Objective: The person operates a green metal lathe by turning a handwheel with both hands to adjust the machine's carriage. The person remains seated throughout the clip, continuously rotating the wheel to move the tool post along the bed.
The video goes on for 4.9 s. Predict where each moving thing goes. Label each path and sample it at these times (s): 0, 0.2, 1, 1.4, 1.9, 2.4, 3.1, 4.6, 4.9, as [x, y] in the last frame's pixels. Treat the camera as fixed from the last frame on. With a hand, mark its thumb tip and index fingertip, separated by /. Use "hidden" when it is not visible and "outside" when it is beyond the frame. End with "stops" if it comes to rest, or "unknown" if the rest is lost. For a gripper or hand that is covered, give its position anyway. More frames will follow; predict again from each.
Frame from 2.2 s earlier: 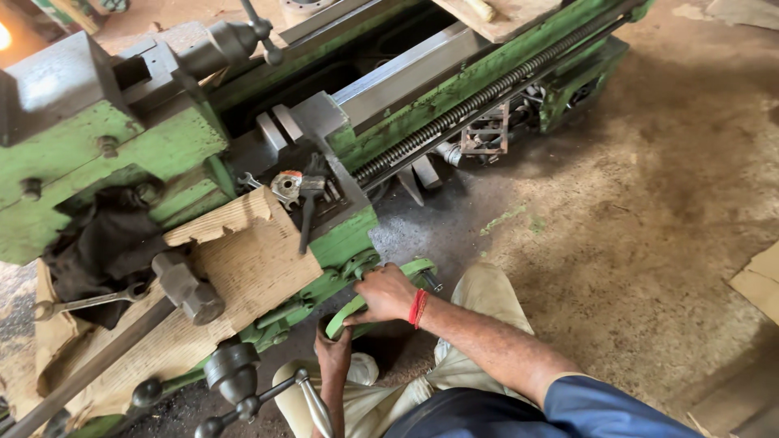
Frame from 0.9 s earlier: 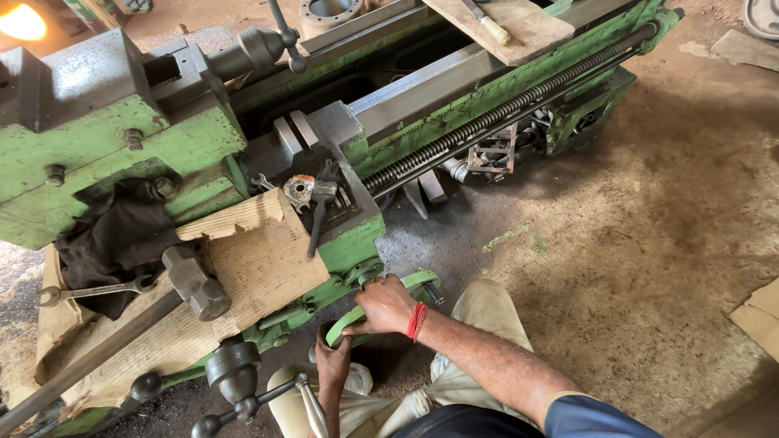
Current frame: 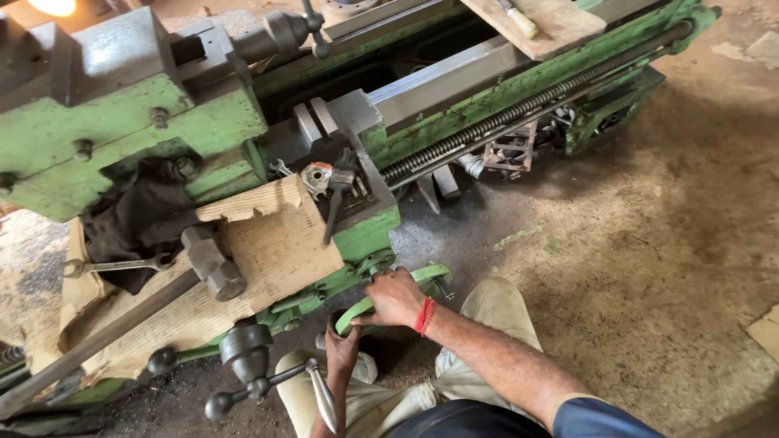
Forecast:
green lathe handwheel: [392, 302] [392, 301] [389, 296] [390, 297] [391, 297] [392, 297] [394, 297] [365, 311] [362, 312]
right hand: [356, 328]/[382, 300] [356, 327]/[379, 297] [350, 327]/[373, 297] [351, 330]/[378, 300] [350, 330]/[376, 301] [351, 330]/[375, 301] [351, 332]/[377, 306] [358, 316]/[370, 289] [354, 321]/[368, 295]

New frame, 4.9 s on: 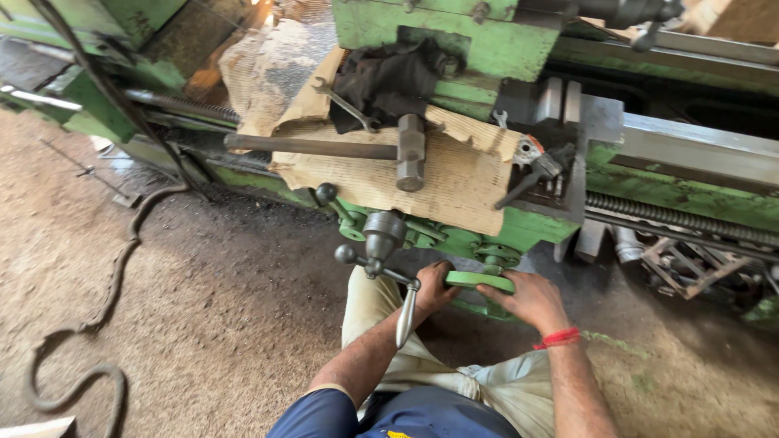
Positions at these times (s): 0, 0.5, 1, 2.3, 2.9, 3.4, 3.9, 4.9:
green lathe handwheel: [480, 291] [500, 294] [504, 297] [504, 301] [495, 300] stops
right hand: [479, 292]/[498, 282] [479, 290]/[505, 285] [477, 292]/[507, 293] [473, 295]/[504, 295] [461, 292]/[492, 291] [459, 291]/[491, 289] stops

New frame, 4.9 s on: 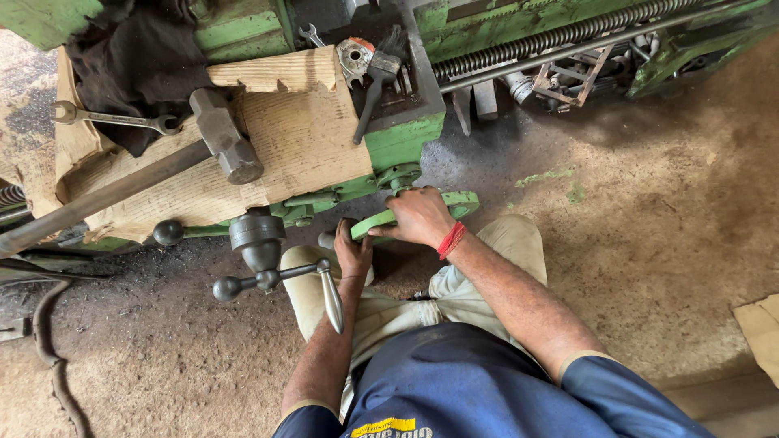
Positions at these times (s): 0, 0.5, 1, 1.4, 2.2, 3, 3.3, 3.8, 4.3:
right hand: [372, 238]/[401, 215] [371, 238]/[403, 217] [369, 237]/[401, 216] [370, 238]/[399, 216] [370, 241]/[398, 218] [373, 242]/[376, 203] [404, 225]/[411, 192] [406, 227]/[426, 194] [405, 226]/[427, 194]

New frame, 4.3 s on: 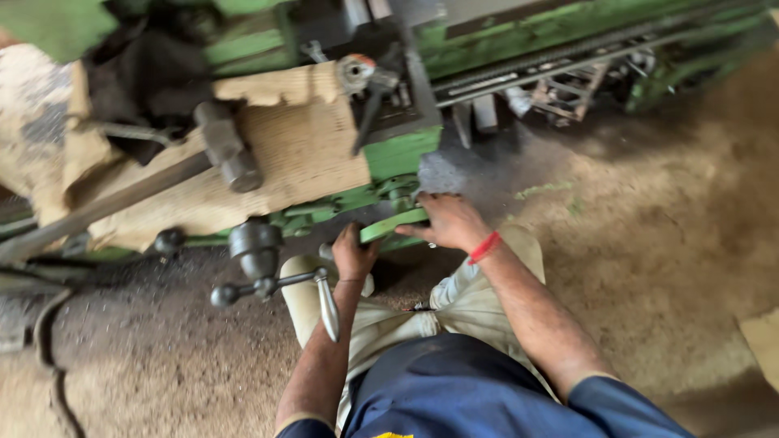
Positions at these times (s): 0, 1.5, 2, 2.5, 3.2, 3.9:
green lathe handwheel: [410, 226] [415, 232] [412, 231] [408, 229] [389, 235] [404, 230]
right hand: [401, 233]/[423, 203] [393, 239]/[412, 201] [388, 240]/[408, 203] [383, 241]/[409, 205] [380, 240]/[401, 204] [376, 242]/[398, 203]

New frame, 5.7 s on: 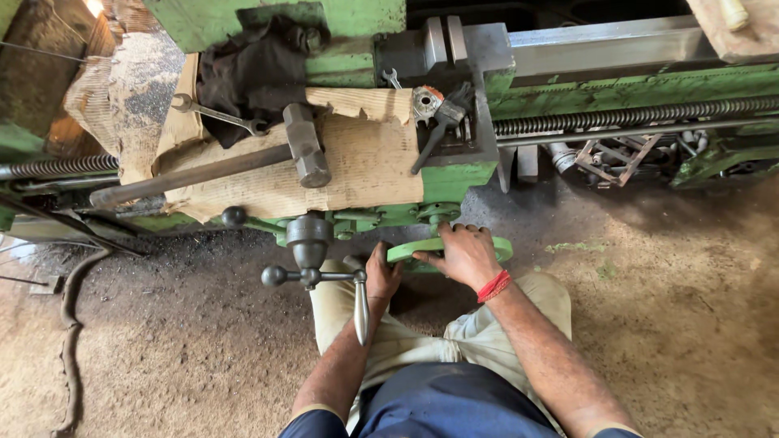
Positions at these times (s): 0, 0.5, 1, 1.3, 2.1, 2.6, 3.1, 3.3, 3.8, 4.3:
green lathe handwheel: [447, 253] [447, 254] [450, 252] [451, 252] [445, 266] [489, 261] [476, 253] [456, 265] [457, 263] [433, 256]
left hand: [400, 259]/[391, 249] [400, 263]/[391, 251] [407, 262]/[396, 247] [416, 260]/[413, 243] [408, 273]/[398, 262] [428, 274]/[422, 268] [431, 266]/[419, 247] [419, 273]/[409, 261] [413, 269]/[402, 257] [409, 257]/[399, 245]
right hand: [415, 258]/[445, 232] [414, 260]/[444, 229] [413, 261]/[443, 232] [413, 264]/[443, 240] [396, 335]/[392, 312] [351, 353]/[346, 326] [312, 405]/[303, 372] [393, 377]/[388, 346] [351, 363]/[345, 332] [444, 256]/[456, 237]

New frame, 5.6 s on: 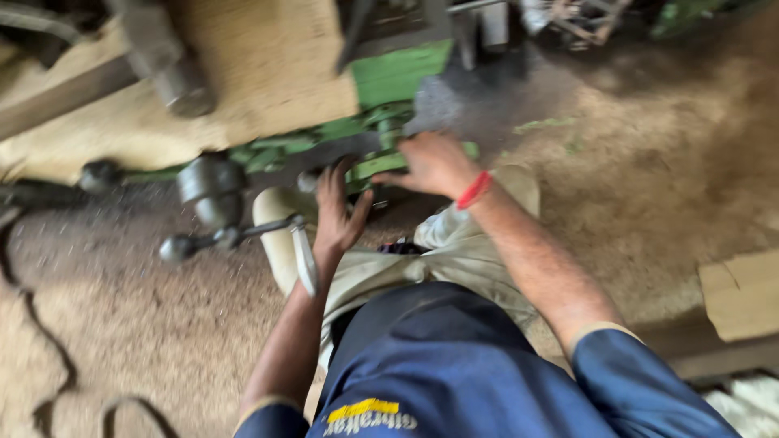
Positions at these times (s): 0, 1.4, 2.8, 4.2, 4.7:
green lathe handwheel: [408, 167] [387, 170] [378, 158] [377, 157] [397, 160]
left hand: [371, 196]/[351, 157] [372, 184]/[344, 157] [359, 171]/[328, 147] [351, 165]/[331, 146] [373, 173]/[354, 154]
right hand: [374, 183]/[414, 160] [397, 180]/[425, 160] [374, 163]/[398, 139] [368, 153]/[396, 134] [392, 168]/[415, 133]

